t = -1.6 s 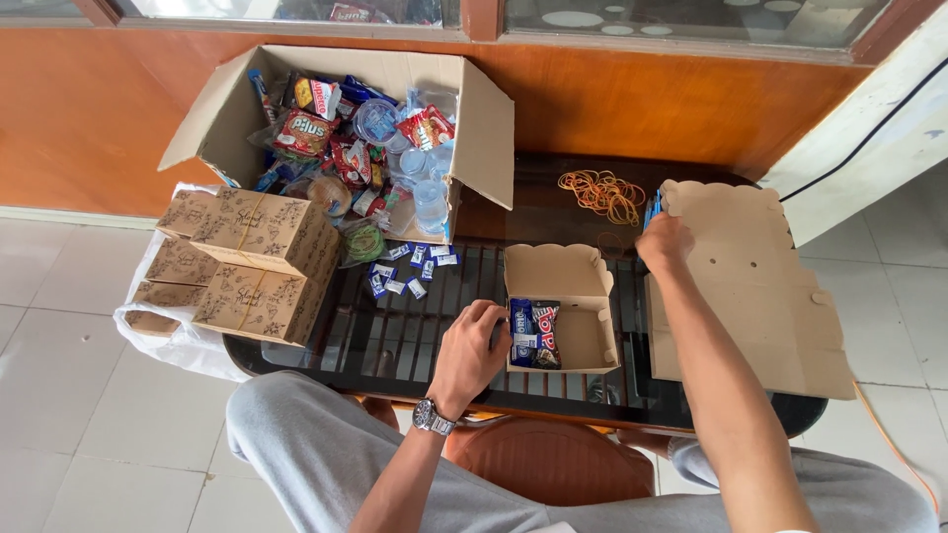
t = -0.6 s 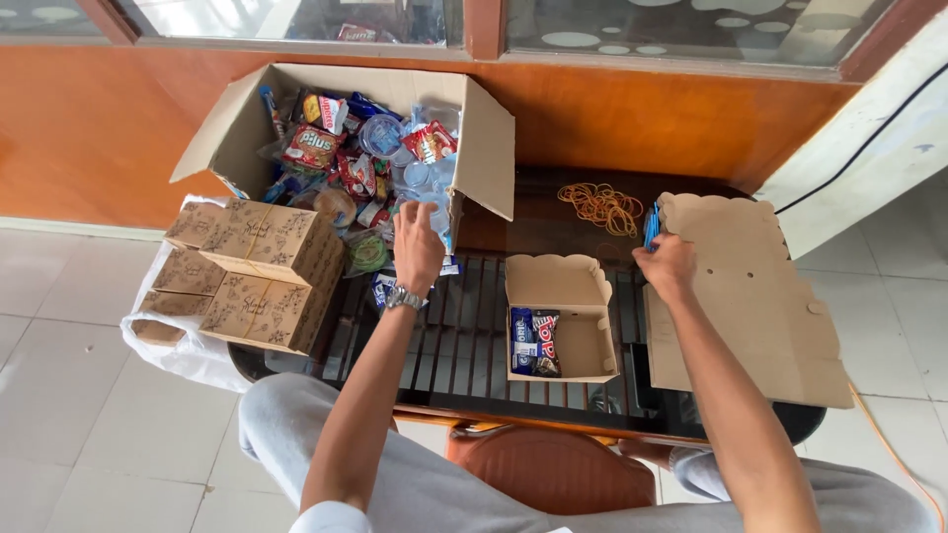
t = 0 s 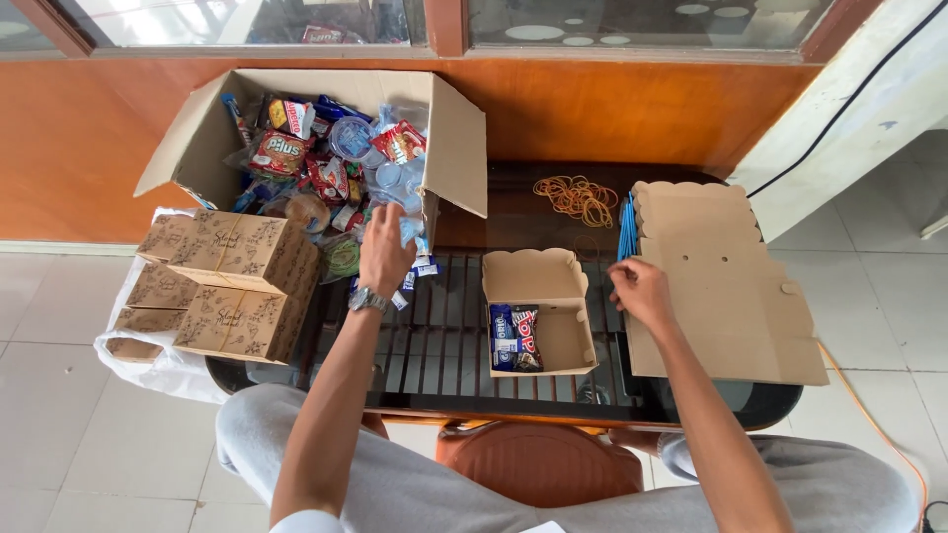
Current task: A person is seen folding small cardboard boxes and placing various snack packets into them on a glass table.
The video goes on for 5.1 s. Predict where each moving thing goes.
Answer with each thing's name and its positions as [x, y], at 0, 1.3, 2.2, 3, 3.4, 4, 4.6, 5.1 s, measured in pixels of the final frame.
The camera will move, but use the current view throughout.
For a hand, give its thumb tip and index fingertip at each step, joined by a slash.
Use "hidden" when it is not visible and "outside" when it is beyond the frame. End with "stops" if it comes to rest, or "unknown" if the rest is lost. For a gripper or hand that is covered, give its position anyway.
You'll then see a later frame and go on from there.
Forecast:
clear plastic water cup: [406, 230] [559, 332] [560, 327] [558, 334] stops
blue straw: [621, 259] [604, 300] [588, 301] [591, 304] [586, 301] [557, 302] [528, 326] [529, 335]
left hand: [409, 242]/[402, 217] [563, 376]/[550, 361] [526, 366]/[519, 343] [543, 364]/[535, 352] [544, 375]/[542, 356] [537, 371]/[522, 352] [480, 308]/[473, 294] [488, 296]/[483, 277]
right hand: [613, 275]/[604, 271] [556, 338]/[580, 312] [551, 331]/[576, 308] [550, 336]/[576, 319] [552, 334]/[573, 316] [566, 322]/[568, 315] [537, 334]/[536, 327] [589, 285]/[603, 270]

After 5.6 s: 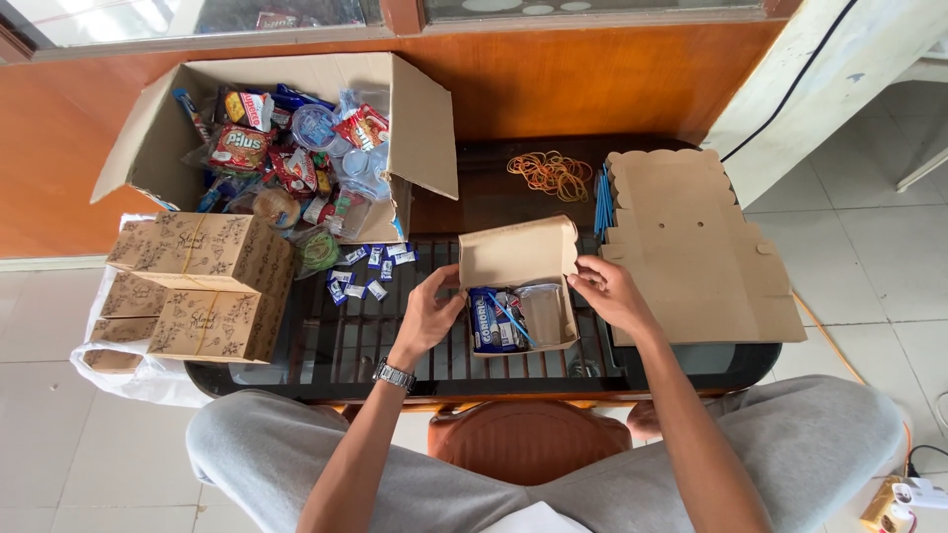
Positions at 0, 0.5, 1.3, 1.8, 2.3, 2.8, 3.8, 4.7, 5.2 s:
small printed cardboard snack box: [520, 293] [525, 316] [521, 315] [521, 317] [518, 315] [517, 314] [516, 305] [519, 312] [525, 313]
left hand: [460, 296]/[467, 266] [456, 314]/[474, 295] [486, 334]/[471, 315] [484, 335]/[472, 320] [480, 342]/[469, 322] [468, 337]/[465, 307] [519, 318]/[502, 283] [489, 314]/[469, 272] [488, 311]/[475, 275]
right hand: [570, 281]/[572, 264] [588, 294]/[573, 289] [567, 323]/[568, 320] [569, 326]/[572, 326] [564, 329]/[568, 323] [561, 325]/[574, 287] [527, 327]/[531, 284] [525, 320]/[562, 268] [561, 233]/[564, 222]

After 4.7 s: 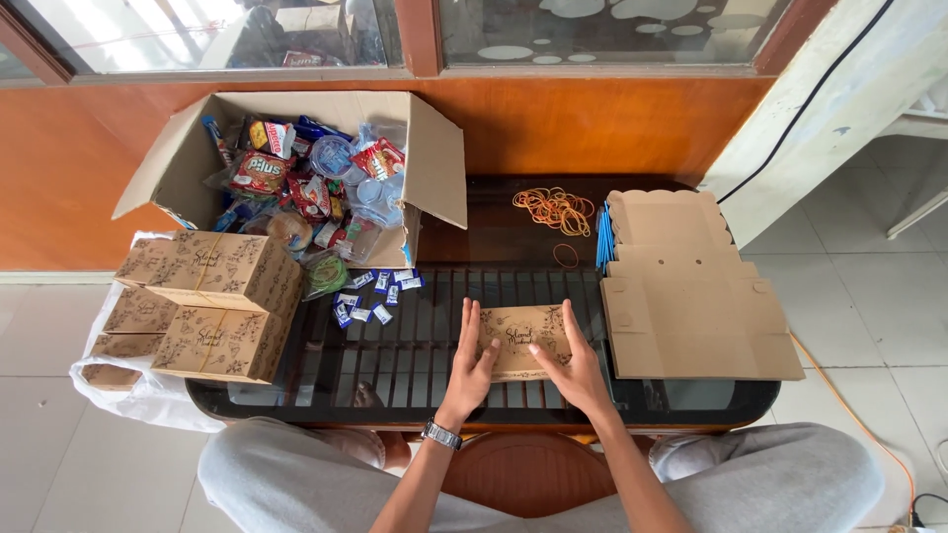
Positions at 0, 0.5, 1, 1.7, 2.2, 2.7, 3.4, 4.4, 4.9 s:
yellow rubber band: hidden hidden [585, 229] [562, 338] [556, 374] [554, 356] [581, 320] [549, 343] [540, 342]
left hand: [494, 341]/[475, 299] [493, 338]/[481, 303] [492, 338]/[489, 307] [535, 353]/[519, 320] [532, 366]/[546, 380] [486, 392]/[461, 406] [581, 253]/[564, 256] [557, 295]/[552, 296] [549, 298]/[547, 305]
right hand: [529, 348]/[566, 298] [564, 265]/[567, 255] [588, 231]/[586, 230] [567, 345]/[562, 337] [597, 361]/[594, 367] [621, 326]/[628, 324] [616, 369]/[617, 394] [564, 389]/[559, 383] [573, 380]/[568, 384]

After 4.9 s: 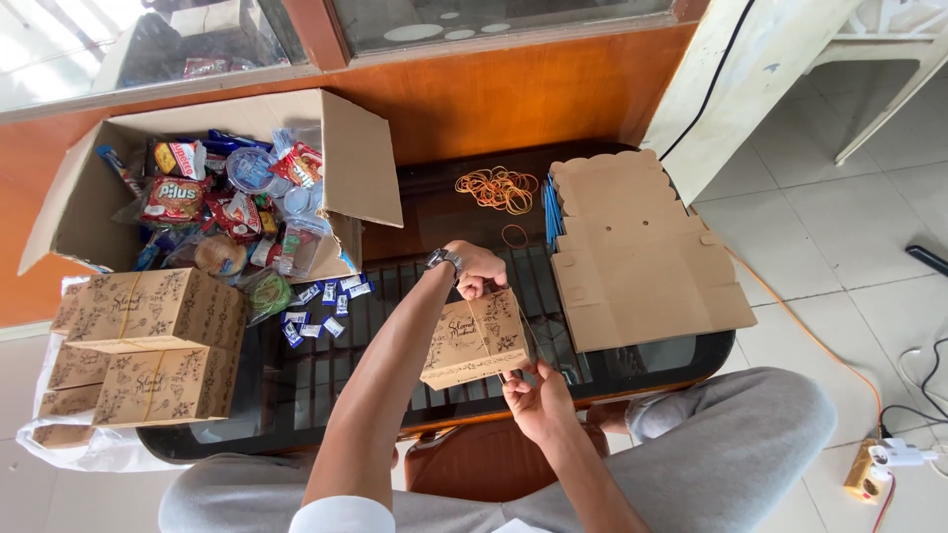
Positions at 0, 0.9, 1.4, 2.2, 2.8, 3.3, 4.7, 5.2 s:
yellow rubber band: [496, 329] [490, 330] [476, 327] [468, 329] [472, 330] [469, 335] stops
left hand: [498, 283]/[498, 290] [501, 285]/[499, 291] [499, 283]/[496, 292] [480, 284]/[478, 293] [464, 287]/[469, 296] [465, 300]/[459, 308] [461, 275]/[459, 287] [430, 338]/[414, 319]
right hand: [534, 361]/[529, 366] [541, 354]/[531, 358] [505, 369]/[521, 349] [486, 340]/[500, 338] [501, 336]/[518, 338] [502, 329]/[526, 335] [492, 335]/[531, 327] [519, 332]/[535, 327]

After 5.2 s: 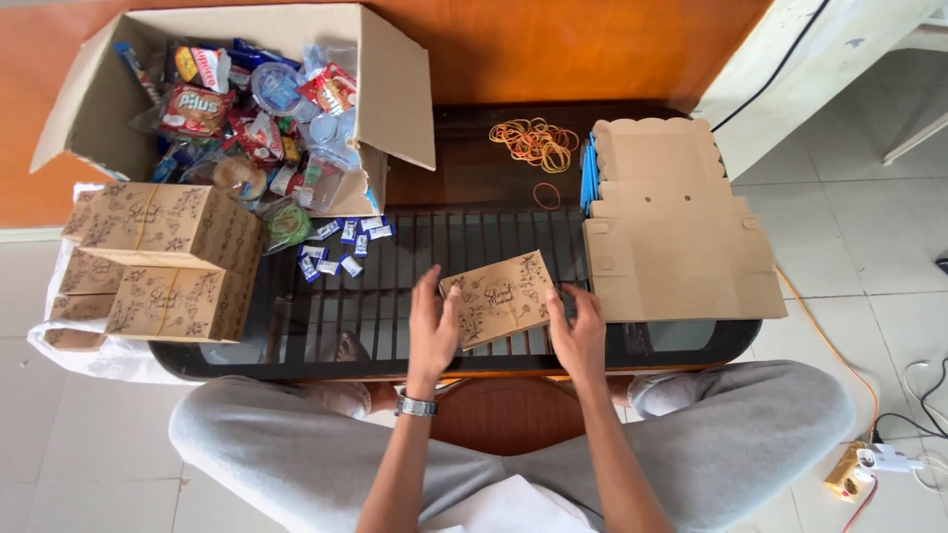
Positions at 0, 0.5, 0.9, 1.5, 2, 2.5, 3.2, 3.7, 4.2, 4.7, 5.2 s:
left hand: [457, 286]/[440, 265] [465, 278]/[456, 252] [458, 272]/[463, 257] [495, 255]/[476, 283] [490, 256]/[467, 291] [443, 261]/[438, 242] [501, 333]/[470, 289] [504, 334]/[471, 290] [505, 334]/[466, 290] [469, 312]/[445, 286] [454, 307]/[446, 272]
right hand: [547, 292]/[561, 289] [555, 286]/[561, 258] [541, 296]/[545, 269] [509, 334]/[550, 262] [502, 331]/[566, 265] [516, 337]/[559, 272] [537, 315]/[548, 274] [538, 312]/[550, 270] [541, 308]/[556, 268] [543, 303]/[551, 270] [545, 296]/[544, 266]

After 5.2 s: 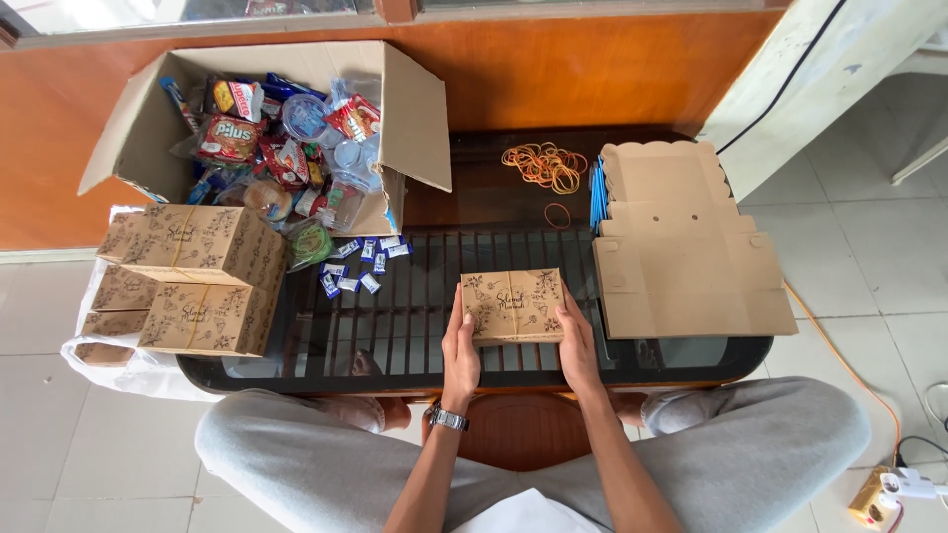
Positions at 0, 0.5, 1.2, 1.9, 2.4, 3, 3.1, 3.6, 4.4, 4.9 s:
small printed cardboard snack box: [512, 306] [502, 316] [475, 292] [163, 312] [152, 312] [154, 306] stops
left hand: [468, 317]/[461, 284] [447, 317]/[439, 292] [483, 312]/[419, 315] [159, 324]/[125, 350] [142, 320]/[122, 340] [154, 327]/[147, 332] [148, 327]/[148, 332] [150, 329]/[148, 335] [321, 306]/[261, 299] [519, 344]/[515, 312]
right hand: [555, 307]/[554, 278] [534, 308]/[550, 292] [505, 299]/[538, 279] [519, 352]/[513, 327] [515, 354]/[504, 342] [517, 353]/[506, 338] [517, 353]/[507, 337] [518, 352]/[507, 337] [583, 305]/[613, 268] [593, 299]/[624, 267]

